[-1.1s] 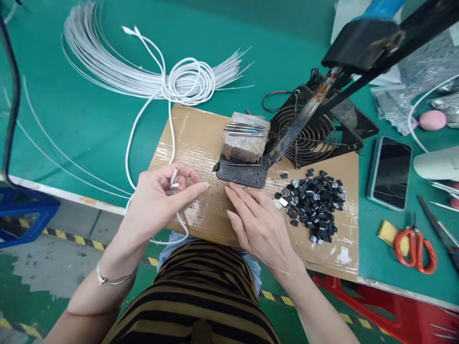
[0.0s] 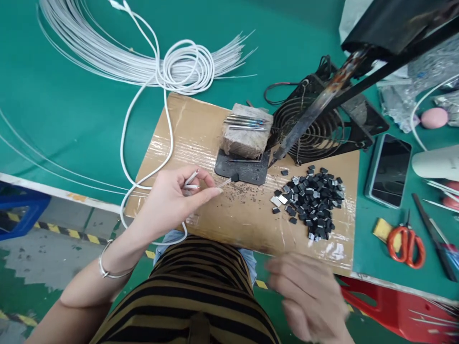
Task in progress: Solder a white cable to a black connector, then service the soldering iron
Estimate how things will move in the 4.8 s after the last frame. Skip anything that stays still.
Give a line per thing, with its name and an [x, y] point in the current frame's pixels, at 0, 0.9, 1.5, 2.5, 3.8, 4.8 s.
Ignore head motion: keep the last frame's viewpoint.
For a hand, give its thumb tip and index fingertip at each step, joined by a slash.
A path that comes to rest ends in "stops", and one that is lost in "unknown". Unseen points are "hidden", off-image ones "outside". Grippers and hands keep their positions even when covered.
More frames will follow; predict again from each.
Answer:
coiled white cable: [162, 81] [172, 84] [150, 68] [166, 74] stops
thin silver solder wire: hidden hidden hidden [313, 246] [284, 230] [294, 236]
small black and silver connector: [275, 202] [275, 202] [275, 202] [281, 199] [251, 215] [255, 231]
left hand: [221, 191]/[212, 193] [236, 198]/[235, 196] [262, 269]/[256, 278] [244, 205]/[237, 213] [248, 206]/[240, 215] [254, 230]/[241, 237]
right hand: [279, 287]/[254, 271] [339, 314]/[281, 292] [273, 296]/[243, 205] [280, 197]/[282, 196] [248, 217]/[249, 215] [254, 232]/[253, 234]

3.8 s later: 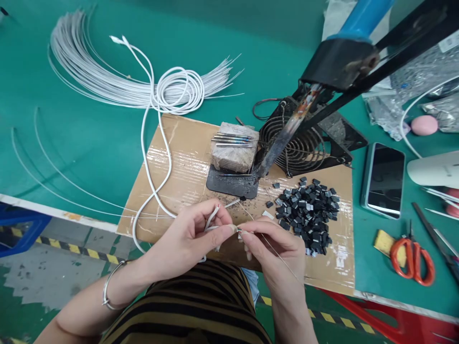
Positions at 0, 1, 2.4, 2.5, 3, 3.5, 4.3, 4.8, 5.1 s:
coiled white cable: [156, 104] [156, 105] [162, 105] [163, 105] [163, 105] [164, 104] [165, 102] [168, 101] [171, 99]
thin silver solder wire: [273, 248] [283, 256] [280, 259] [280, 259] [279, 256] [277, 211] [286, 255] [285, 247] [287, 243]
small black and silver connector: [240, 233] [243, 250] [244, 231] [244, 231] [244, 227] [249, 217] [250, 205] [253, 195] [256, 189]
left hand: [236, 224]/[228, 234] [242, 249]/[230, 257] [239, 233]/[236, 243] [238, 231]/[237, 241] [239, 227]/[237, 236] [237, 218]/[236, 226] [239, 206]/[236, 214] [243, 198]/[240, 204] [245, 193]/[245, 200]
right hand: [239, 235]/[238, 233] [243, 250]/[241, 253] [245, 231]/[242, 228] [244, 230]/[242, 229] [246, 229]/[242, 221] [280, 232]/[264, 209] [270, 226]/[269, 237] [268, 222]/[270, 234] [268, 218]/[268, 227]

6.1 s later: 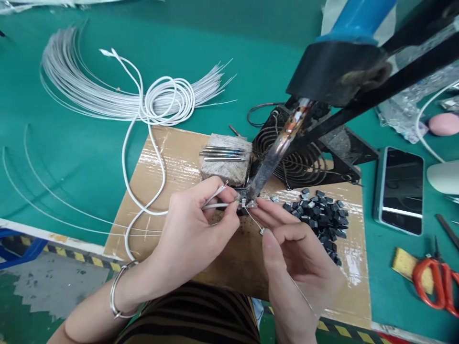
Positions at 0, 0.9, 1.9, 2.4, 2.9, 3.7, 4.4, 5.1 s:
right hand: [261, 233]/[263, 247] [265, 235]/[267, 252] [261, 239]/[263, 250] [260, 239]/[264, 248] [260, 237]/[264, 248] [254, 237]/[261, 245] [254, 234]/[259, 241] [251, 234]/[256, 237]

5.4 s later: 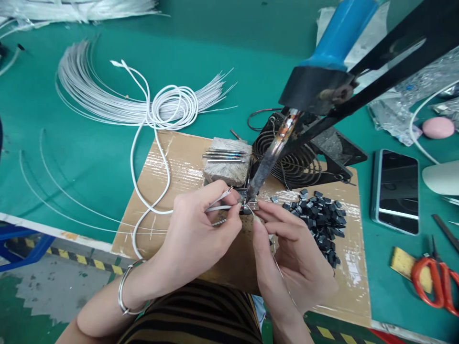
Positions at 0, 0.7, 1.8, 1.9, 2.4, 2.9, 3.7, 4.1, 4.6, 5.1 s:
thin silver solder wire: [276, 263] [275, 263] [271, 261] [270, 261] [269, 262] [270, 262] [283, 266] [283, 267] [338, 303] [301, 285]
small black and silver connector: [251, 204] [252, 206] [250, 206] [250, 206] [249, 207] [247, 209] [244, 225] [244, 229] [244, 232] [253, 235]
left hand: [239, 208]/[239, 216] [239, 208]/[240, 216] [237, 208]/[239, 216] [238, 208]/[239, 216] [239, 208]/[240, 214] [235, 211]/[236, 218] [233, 227]/[235, 236] [232, 231]/[233, 241] [228, 231]/[229, 243] [234, 234]/[255, 243]
right hand: [252, 229]/[257, 232] [250, 228]/[255, 229] [250, 221]/[254, 223] [251, 220]/[254, 222] [250, 221]/[254, 224] [250, 223]/[253, 226] [249, 222]/[246, 231] [250, 224]/[246, 236] [313, 239]/[278, 243] [267, 235]/[271, 234]

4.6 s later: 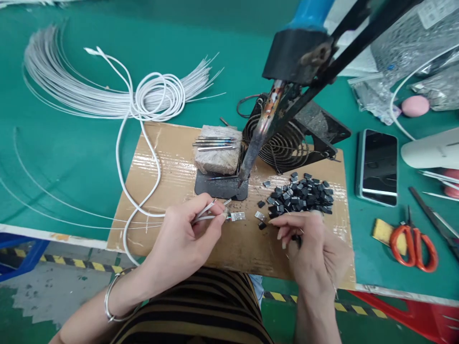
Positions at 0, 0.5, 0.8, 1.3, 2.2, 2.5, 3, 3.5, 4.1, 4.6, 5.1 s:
thin silver solder wire: [326, 270] [293, 260] [318, 259] [315, 256] [294, 253] [286, 253] [284, 254] stops
small black and silver connector: [260, 216] [259, 214] [276, 213] [269, 219] [249, 232] [237, 239] [238, 237] [243, 228] [237, 225] stops
left hand: [223, 216]/[223, 228] [228, 218]/[249, 225] [225, 215]/[232, 213] [222, 215]/[223, 224] [222, 217]/[227, 226] [223, 221]/[232, 232] [231, 224]/[235, 237] [230, 218]/[227, 228] [229, 224]/[232, 232] [226, 222]/[230, 231] [224, 223]/[230, 234]
right hand: [303, 217]/[271, 225] [261, 218]/[265, 217] [276, 217]/[281, 213] [273, 218]/[271, 216] [249, 225]/[249, 229] [233, 232]/[234, 234] [237, 229]/[239, 238] [246, 222]/[244, 229] [239, 221]/[236, 225] [238, 224]/[236, 225] [238, 219]/[237, 221]

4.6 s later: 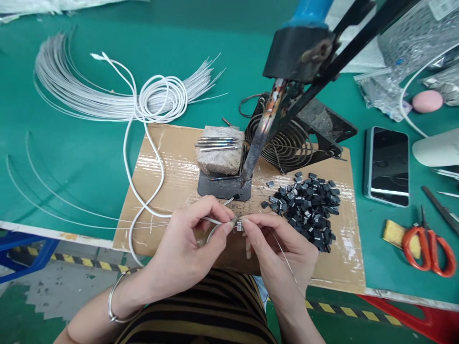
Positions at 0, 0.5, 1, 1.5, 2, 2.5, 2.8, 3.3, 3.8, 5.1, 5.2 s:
thin silver solder wire: [285, 256] [285, 255] [281, 253] [268, 222] [281, 248] [277, 234] [279, 231] [281, 232] stops
small black and silver connector: [240, 226] [239, 223] [238, 223] [242, 209] [242, 201] [244, 189] stops
left hand: [229, 223]/[234, 231] [227, 224]/[233, 234] [228, 223]/[231, 233] [227, 210]/[230, 217] [228, 200]/[233, 207] [226, 190]/[235, 199] stops
right hand: [242, 225]/[239, 226] [241, 220]/[240, 222] [240, 223]/[239, 221] [276, 227]/[268, 225] [257, 224]/[263, 231] [254, 217]/[262, 225] [256, 213]/[264, 223] [258, 212]/[264, 223] [259, 212]/[264, 222] [253, 211]/[262, 218] [254, 211]/[261, 218]

